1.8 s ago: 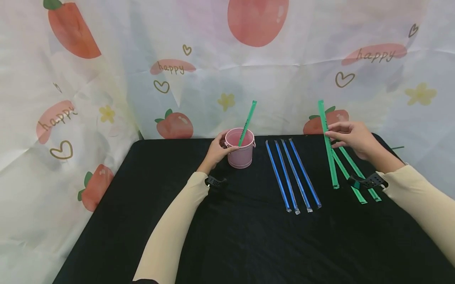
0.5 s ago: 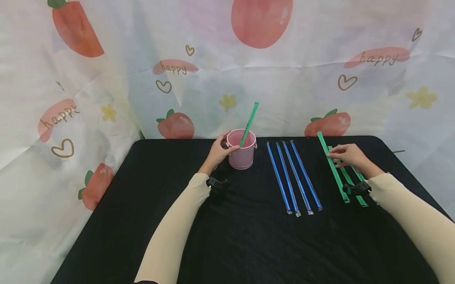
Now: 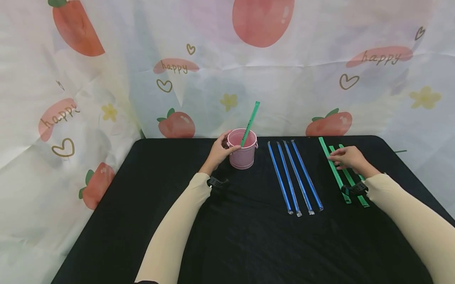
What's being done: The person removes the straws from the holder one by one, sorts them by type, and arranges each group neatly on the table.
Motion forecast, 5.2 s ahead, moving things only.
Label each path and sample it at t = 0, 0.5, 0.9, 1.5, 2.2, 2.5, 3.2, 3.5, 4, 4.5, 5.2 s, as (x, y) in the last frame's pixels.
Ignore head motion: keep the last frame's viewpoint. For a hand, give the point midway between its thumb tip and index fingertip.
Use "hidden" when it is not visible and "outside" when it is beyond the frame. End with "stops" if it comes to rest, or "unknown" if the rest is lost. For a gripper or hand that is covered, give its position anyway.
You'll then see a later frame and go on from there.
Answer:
right hand: (336, 157) (337, 159) (336, 161) (338, 159) (342, 147) (334, 140) (307, 127) (295, 123) (278, 117) (267, 114) (256, 122)

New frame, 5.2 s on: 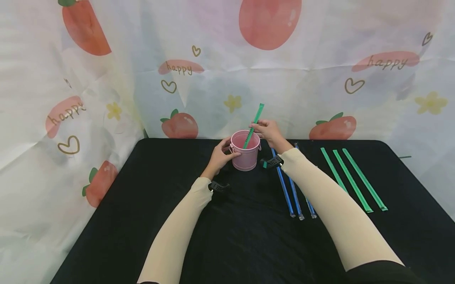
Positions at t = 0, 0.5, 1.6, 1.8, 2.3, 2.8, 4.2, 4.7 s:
green wrapped straw: (252, 132) (251, 131) (256, 125) (257, 123) (260, 114) (267, 107) (308, 115) (344, 124)
right hand: (259, 124) (258, 123) (263, 116) (264, 113) (267, 103) (275, 95) (314, 99) (348, 108)

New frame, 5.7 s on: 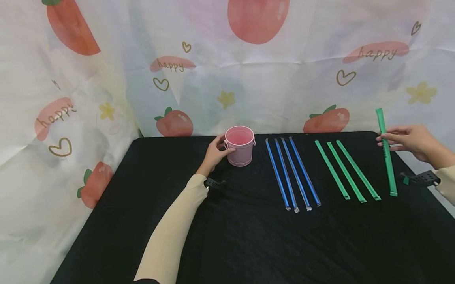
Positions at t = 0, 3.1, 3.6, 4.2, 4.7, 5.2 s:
green wrapped straw: (387, 153) (370, 168) (370, 168) (370, 168) (370, 168) hidden
right hand: (385, 132) (369, 150) (377, 144) (366, 133) (344, 127) unknown

